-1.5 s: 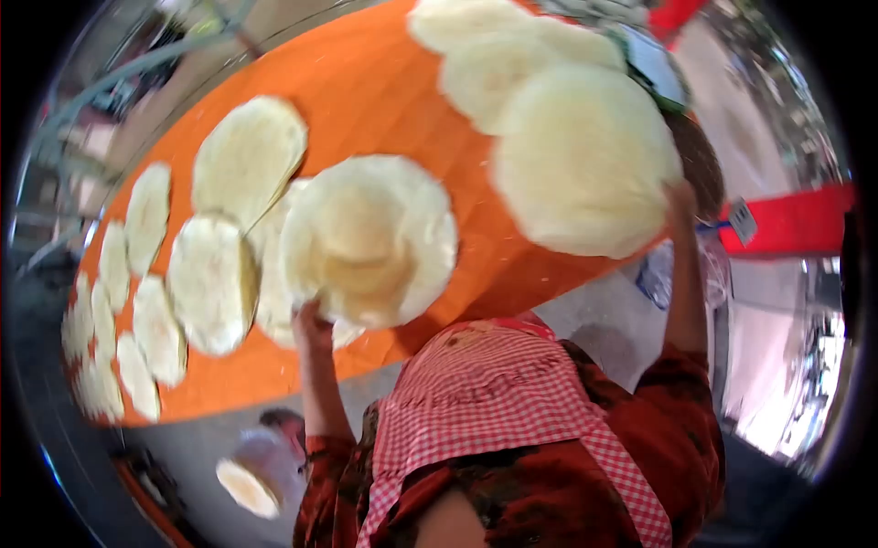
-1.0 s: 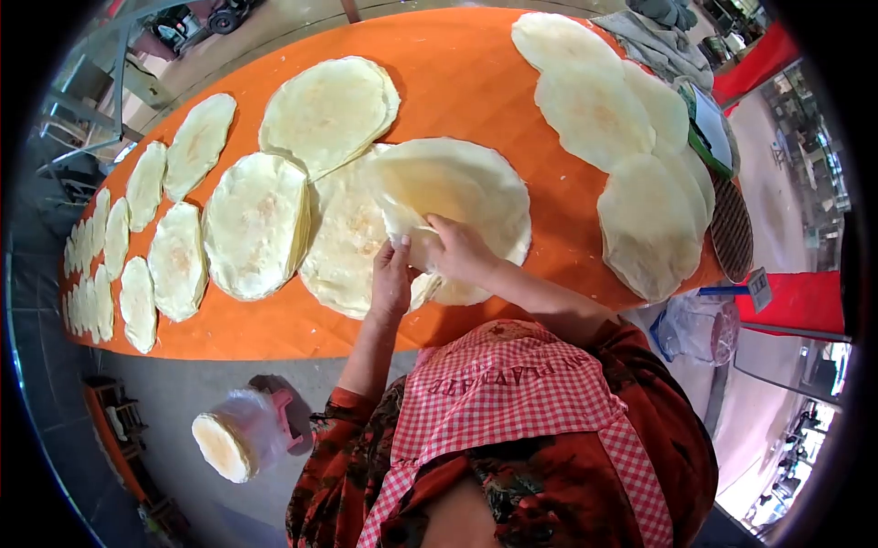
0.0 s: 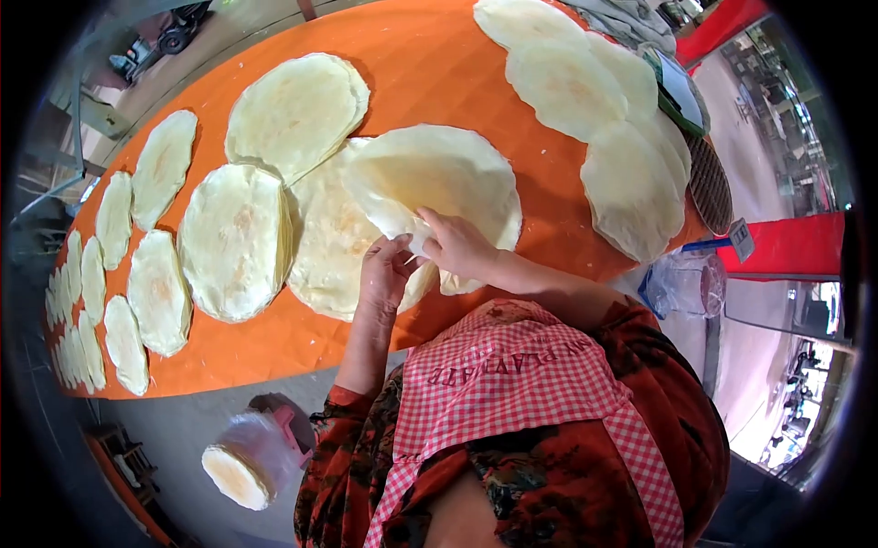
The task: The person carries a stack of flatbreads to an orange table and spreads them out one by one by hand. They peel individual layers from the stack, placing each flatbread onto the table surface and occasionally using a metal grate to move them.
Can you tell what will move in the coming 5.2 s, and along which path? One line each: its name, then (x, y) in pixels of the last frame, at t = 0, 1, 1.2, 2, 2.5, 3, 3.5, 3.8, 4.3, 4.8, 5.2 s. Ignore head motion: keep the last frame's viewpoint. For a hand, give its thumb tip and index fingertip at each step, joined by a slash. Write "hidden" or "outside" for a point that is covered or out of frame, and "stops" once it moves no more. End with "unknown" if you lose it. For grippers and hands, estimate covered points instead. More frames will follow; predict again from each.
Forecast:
small stack of thin flatbreads: (436, 196) (398, 184) (424, 185) (473, 27) stops
stack of thin flatbreads: (336, 236) (336, 236) (336, 236) (368, 221) (306, 202) (274, 253) (270, 251) (276, 246) (299, 232) (314, 236) (291, 230)
left hand: (401, 237)/(405, 233) (411, 204)/(395, 184) (366, 147)/(372, 133) (367, 271)/(369, 269) (267, 322)/(276, 309) (246, 296)/(275, 274) (252, 291)/(277, 273) (268, 290)/(280, 273) (273, 295)/(282, 278) (271, 302)/(277, 287) (257, 282)/(277, 265)
right hand: (423, 242)/(421, 211) (456, 246)/(441, 199) (422, 95)/(409, 93) (433, 196)/(441, 193) (296, 129)/(302, 122) (280, 323)/(282, 296) (288, 311)/(294, 290) (283, 292)/(287, 282) (269, 266)/(272, 261) (499, 37)/(508, 18) (279, 277)/(278, 250)

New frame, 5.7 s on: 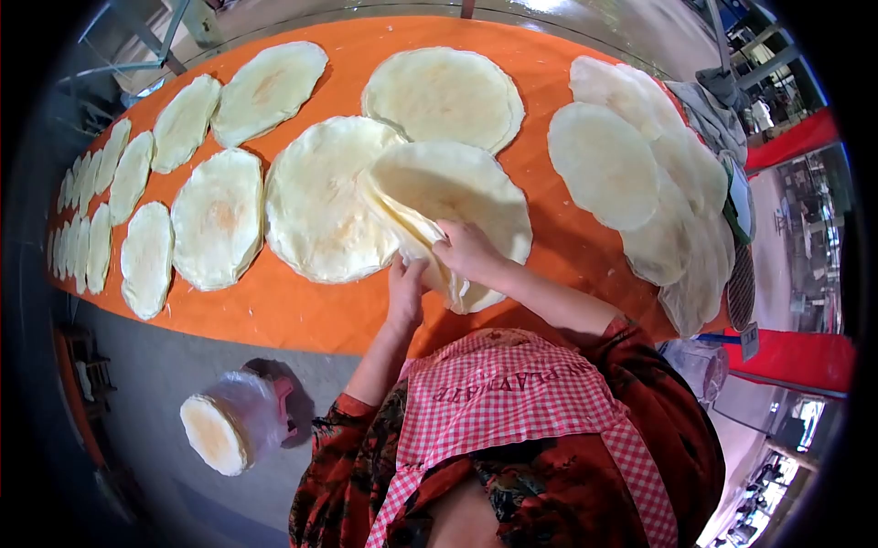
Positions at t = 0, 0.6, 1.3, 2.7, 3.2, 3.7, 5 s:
stack of thin flatbreads: (447, 216) (441, 229) (446, 227) (419, 238) (433, 223) (453, 213) (453, 214)
left hand: (422, 257)/(419, 244) (409, 250)/(409, 237) (416, 259)/(411, 253) (392, 269)/(387, 259) (387, 274)/(387, 266) (386, 273)/(387, 266) (388, 259)/(393, 244)
right hand: (435, 244)/(442, 241) (440, 235)/(432, 225) (432, 249)/(426, 246) (559, 121)/(559, 118) (491, 190)/(497, 180) (519, 267)/(526, 268) (383, 231)/(398, 226)

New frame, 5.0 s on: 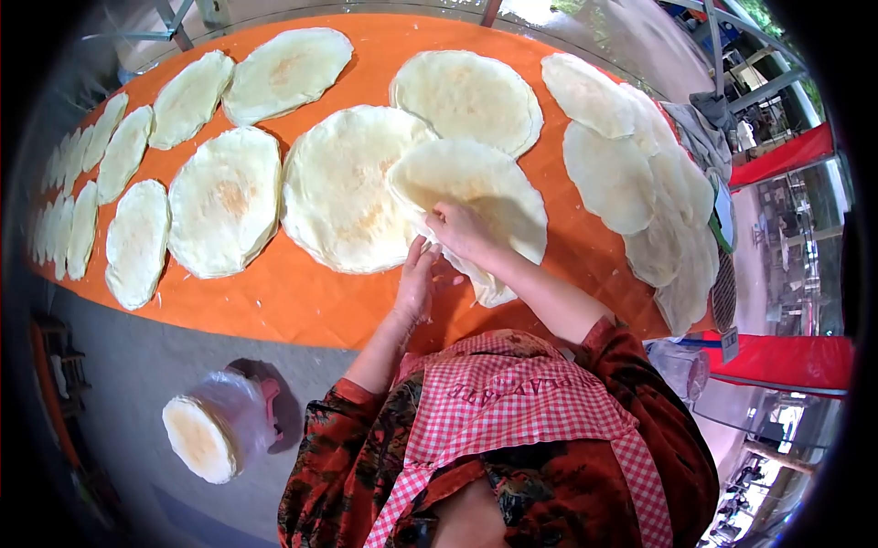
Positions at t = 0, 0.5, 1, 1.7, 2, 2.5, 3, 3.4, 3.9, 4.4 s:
stack of thin flatbreads: (469, 212) (468, 216) (413, 217) (469, 218) (556, 199) (581, 240) stops
stack of thin flatbreads: (466, 101) (466, 101) (466, 101) (466, 101) (466, 101) (466, 101) (466, 101) (471, 108) (458, 70) (344, 199)
thin round flatbread: hidden hidden (608, 219) (688, 300) (688, 300) (636, 301) (646, 300) (665, 273) hidden hidden
left hand: (433, 247)/(430, 234) (414, 215)/(419, 217) (377, 224)/(379, 220) (496, 216)/(492, 194) (525, 198)/(525, 186) (404, 303)/(402, 302) (441, 271)/(437, 264) (442, 270)/(439, 258) (441, 272)/(434, 266) (266, 236)/(300, 218)
right hand: (428, 219)/(439, 216) (433, 218)/(436, 224) (605, 206)/(599, 195) (517, 292)/(527, 246) (655, 193)/(650, 174) (646, 329)/(648, 333) (676, 323)/(692, 323) (533, 139)/(534, 146) (483, 25)/(477, 22) (326, 280)/(329, 256)

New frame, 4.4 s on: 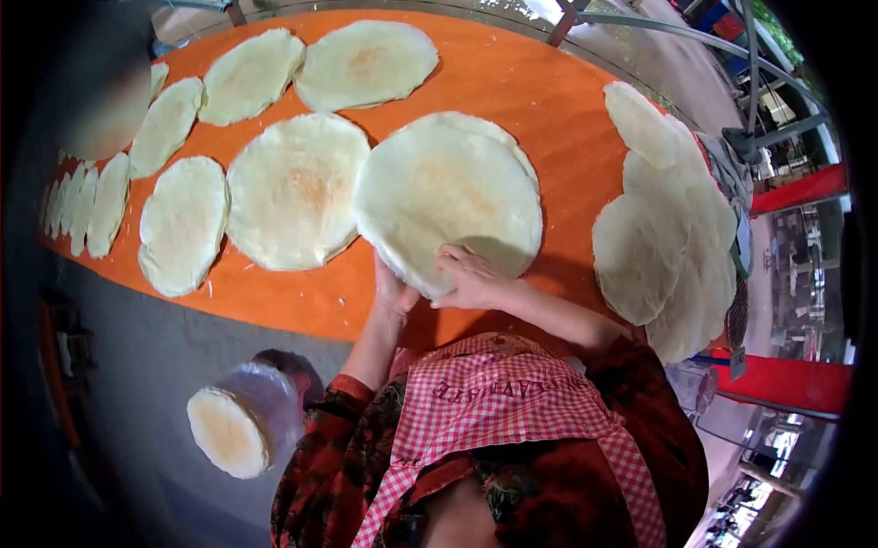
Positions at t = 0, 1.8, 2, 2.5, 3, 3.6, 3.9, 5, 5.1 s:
stack of thin flatbreads: (447, 205) (475, 211) (470, 209) (465, 209) (468, 209) (479, 197) (472, 198) (446, 205) (444, 215)
thin round flatbread: hidden hidden hidden hidden (557, 63) (590, 102) (588, 101) (577, 89) (577, 89)
left hand: (375, 236)/(408, 221) (419, 249)/(425, 236) (425, 248)/(428, 233) (420, 252)/(411, 239) (404, 267)/(393, 253) (395, 262)/(416, 250) (384, 265)/(407, 256) (408, 261)/(409, 259) (407, 264)/(411, 265)
right hand: (441, 286)/(444, 263) (541, 203)/(539, 196) (439, 240)/(438, 232) (433, 247)/(431, 245) (631, 41)/(628, 38) (582, 116)/(589, 112) (541, 87)/(553, 85) (421, 253)/(425, 258) (424, 251)/(427, 255)

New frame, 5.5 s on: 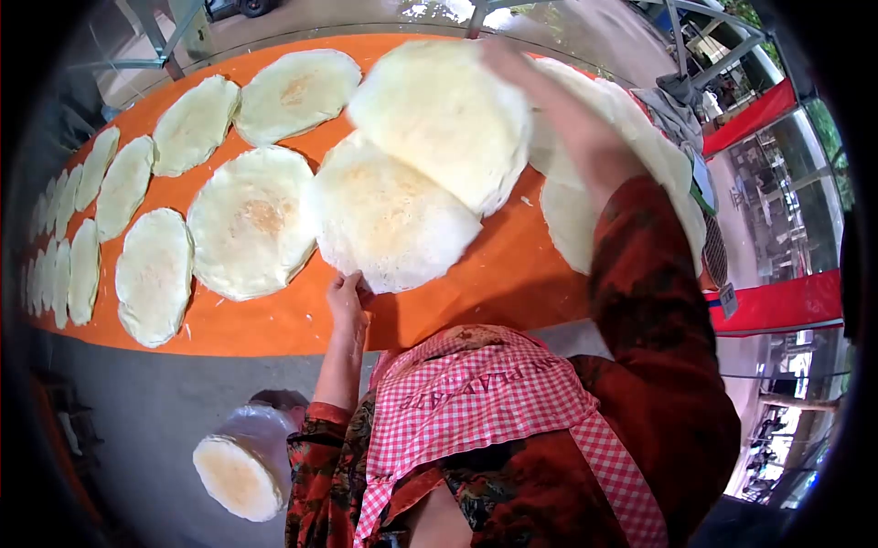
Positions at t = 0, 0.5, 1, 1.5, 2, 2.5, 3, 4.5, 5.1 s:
stack of thin flatbreads: (388, 222) (414, 245) (396, 260) (515, 245) (522, 154) (528, 143) (528, 143) hidden hidden
stack of thin flatbreads: (394, 134) (394, 134) (394, 134) (394, 134) (394, 134) (398, 198) (394, 141) (321, 224) (322, 212)
thin round flatbread: (446, 121) (491, 146) (540, 250) (564, 275) stops
thin round flatbread: hidden hidden hidden hidden hidden hidden hidden (529, 160) (487, 166)
left hand: (355, 272)/(355, 277) (341, 289)/(343, 277) (349, 303)/(345, 289) (382, 278)/(381, 263) (290, 286)/(295, 286) (307, 294)/(309, 296) (256, 253)/(271, 248) (245, 261)/(263, 249) (268, 246)/(265, 230)
right hand: (480, 55)/(481, 60) (443, 187)/(446, 189) (641, 226)/(634, 220) (459, 312)/(466, 280) (592, 141)/(592, 142) (466, 218)/(466, 226) (360, 95)/(367, 86) (587, 177)/(608, 173) (286, 241)/(292, 236)

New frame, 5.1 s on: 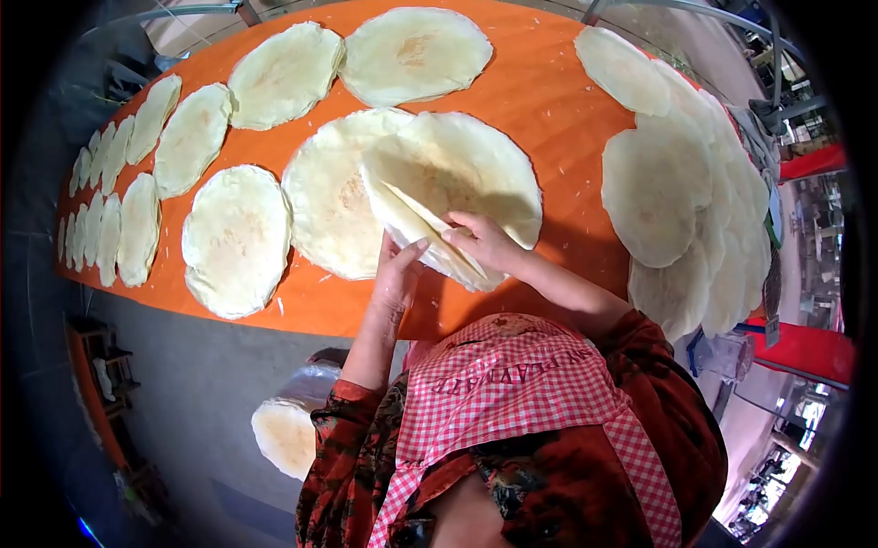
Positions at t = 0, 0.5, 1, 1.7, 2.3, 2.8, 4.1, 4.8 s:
stack of thin flatbreads: (453, 192) (474, 182) (463, 197) (463, 180) (474, 175) (432, 196) (429, 242) (470, 271)
thin round flatbread: hidden hidden hidden hidden hidden (540, 26) (558, 59) (558, 59)
thin round flatbread: hidden hidden hidden hidden hidden hidden (569, 224) (640, 290)
left hand: (424, 240)/(410, 215) (432, 237)/(412, 218) (397, 258)/(387, 242) (421, 223)/(415, 214) (415, 240)/(407, 228) (361, 264)/(355, 253) (330, 265)/(335, 261) (393, 307)/(387, 279)
right hand: (444, 236)/(442, 226) (442, 236)/(439, 235) (669, 129)/(676, 128) (444, 231)/(442, 216) (453, 233)/(449, 225) (610, 18)/(602, 16) (632, 211)/(632, 209) (601, 286)/(610, 259)

